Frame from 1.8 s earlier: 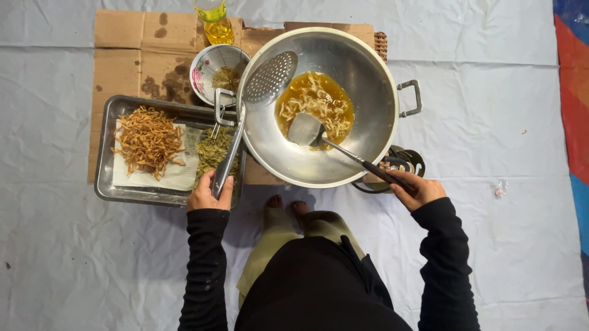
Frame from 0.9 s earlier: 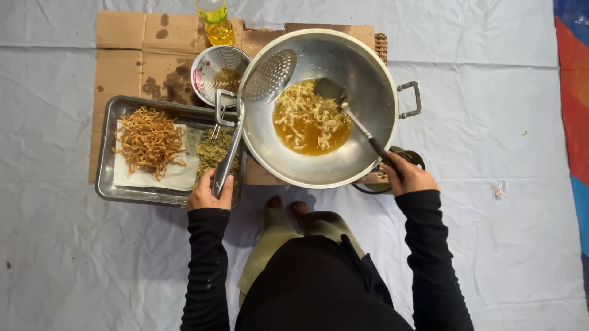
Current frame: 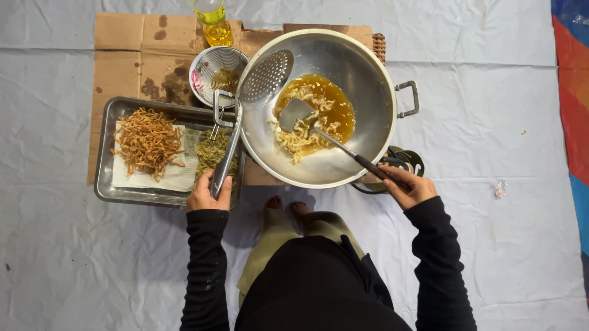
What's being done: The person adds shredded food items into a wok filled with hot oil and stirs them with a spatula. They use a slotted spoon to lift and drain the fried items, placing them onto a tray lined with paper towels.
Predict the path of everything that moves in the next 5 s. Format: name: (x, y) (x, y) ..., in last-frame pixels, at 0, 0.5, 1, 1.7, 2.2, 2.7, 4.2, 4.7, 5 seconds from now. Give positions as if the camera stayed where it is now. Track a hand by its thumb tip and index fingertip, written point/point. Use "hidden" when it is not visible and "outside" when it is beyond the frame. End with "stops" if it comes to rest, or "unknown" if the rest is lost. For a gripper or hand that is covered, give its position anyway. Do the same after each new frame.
metal spatula with dark handle: (339, 145) (362, 109) (332, 146) (380, 114) (346, 147) (336, 149) (337, 149) (341, 159) (351, 135)
pale shredded food strips: (303, 127) (309, 118) (303, 124) (316, 109) (304, 122) (298, 133) (294, 135) (313, 111) (316, 104)
right hand: (381, 179)/(379, 164) (386, 155)/(388, 140) (370, 178)/(368, 165) (407, 166)/(409, 152) (377, 183)/(377, 170) (379, 187)/(378, 171) (378, 179)/(376, 165) (388, 191)/(386, 177) (387, 179)/(388, 164)

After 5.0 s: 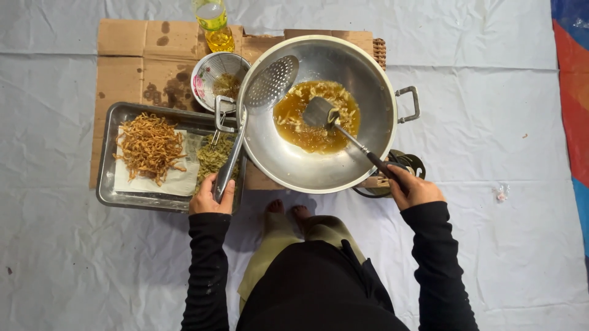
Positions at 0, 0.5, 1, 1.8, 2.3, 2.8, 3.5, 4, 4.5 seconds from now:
metal spatula with dark handle: (352, 140) (375, 116) (335, 157) (366, 107) (332, 153) (352, 145) (342, 149) (331, 161) (375, 134)
pale shredded food strips: (318, 109) (314, 115) (303, 125) (309, 116) (301, 126) (305, 137) (299, 126) (293, 142) (306, 132)
right hand: (389, 184)/(389, 168) (401, 170)/(404, 152) (372, 189)/(369, 176) (394, 156)/(396, 142) (368, 184)/(363, 171) (391, 187)/(390, 172) (373, 187)/(372, 173) (371, 190)/(367, 178) (410, 186)/(410, 171)

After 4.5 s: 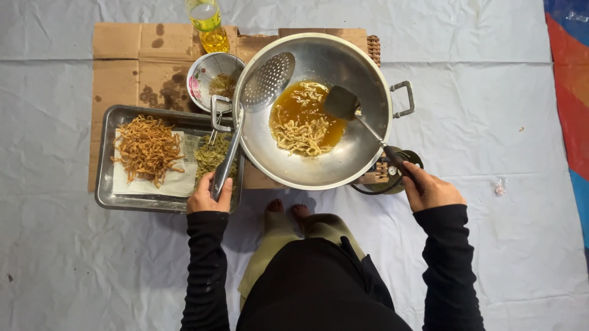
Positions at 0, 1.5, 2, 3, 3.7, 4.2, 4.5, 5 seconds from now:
metal spatula with dark handle: (370, 129) (332, 153) (358, 115) (329, 149) (338, 144) (361, 116) (372, 109) (338, 145)
pale shredded food strips: (302, 129) (309, 113) (309, 110) (289, 129) (309, 109) (308, 111) (309, 106) (296, 118)
right hand: (407, 179)/(406, 165) (375, 187)/(372, 172) (390, 165)/(392, 150) (372, 184)/(368, 170) (376, 184)/(374, 169) (390, 166)/(392, 151) (397, 161)/(398, 147) (371, 179)/(371, 167)

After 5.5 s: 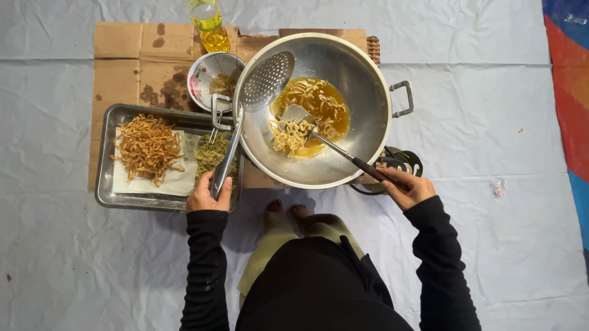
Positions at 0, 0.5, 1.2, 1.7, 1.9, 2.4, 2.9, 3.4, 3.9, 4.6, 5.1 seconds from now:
metal spatula with dark handle: (338, 150) (354, 125) (336, 148) (336, 148) (343, 138) (345, 144) (355, 125) (358, 124) (331, 150) (348, 140) (336, 151)
pale shredded food strips: (294, 131) (302, 125) (296, 122) (295, 129) (306, 121) (306, 125) (310, 112) (305, 116) (297, 139) (303, 119) (294, 137)
right hand: (380, 180)/(378, 167) (390, 171)/(390, 157) (370, 176)/(367, 163) (376, 175)/(372, 162) (383, 178)/(382, 162) (392, 184)/(390, 167) (392, 172)/(393, 156) (389, 170)/(390, 155) (375, 181)/(374, 167) (379, 176)/(380, 164) (378, 182)/(375, 169)

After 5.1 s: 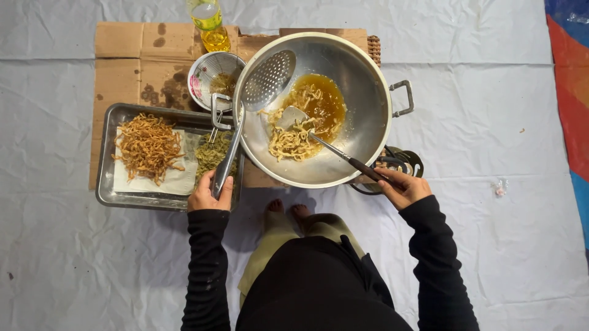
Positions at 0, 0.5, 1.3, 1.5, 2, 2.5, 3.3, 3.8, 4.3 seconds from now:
metal spatula with dark handle: (336, 151) (364, 109) (331, 153) (337, 148) (371, 109) (340, 158) (361, 117) (344, 131) (329, 150)
pale shredded food strips: (294, 136) (304, 121) (294, 140) (296, 137) (305, 121) (298, 132) (302, 119) (304, 120) (291, 132)
right hand: (378, 182)/(375, 168) (393, 159)/(394, 145) (372, 180)/(370, 168) (378, 177)/(376, 163) (397, 159)/(399, 146) (378, 188)/(375, 175) (392, 168)/(394, 153) (378, 164)/(379, 153) (374, 180)/(374, 170)

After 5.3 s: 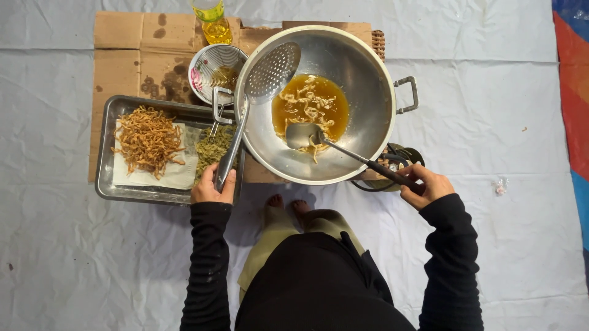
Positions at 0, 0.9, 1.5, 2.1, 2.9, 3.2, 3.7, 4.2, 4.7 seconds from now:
metal spatula with dark handle: (348, 153) (372, 110) (331, 146) (342, 150) (373, 106) (350, 132) (332, 148) (377, 109) (332, 144)
pale shredded food strips: (307, 109) (307, 114) (288, 126) (318, 105) (312, 110) (304, 109) (295, 126) (310, 108) (295, 122)
right hand: (401, 190)/(401, 174) (399, 162)/(401, 145) (373, 180)/(366, 164) (388, 187)/(382, 170) (397, 162)/(398, 142) (377, 173)/(375, 156) (377, 187)/(371, 170) (402, 165)/(402, 145) (370, 182)/(365, 165)

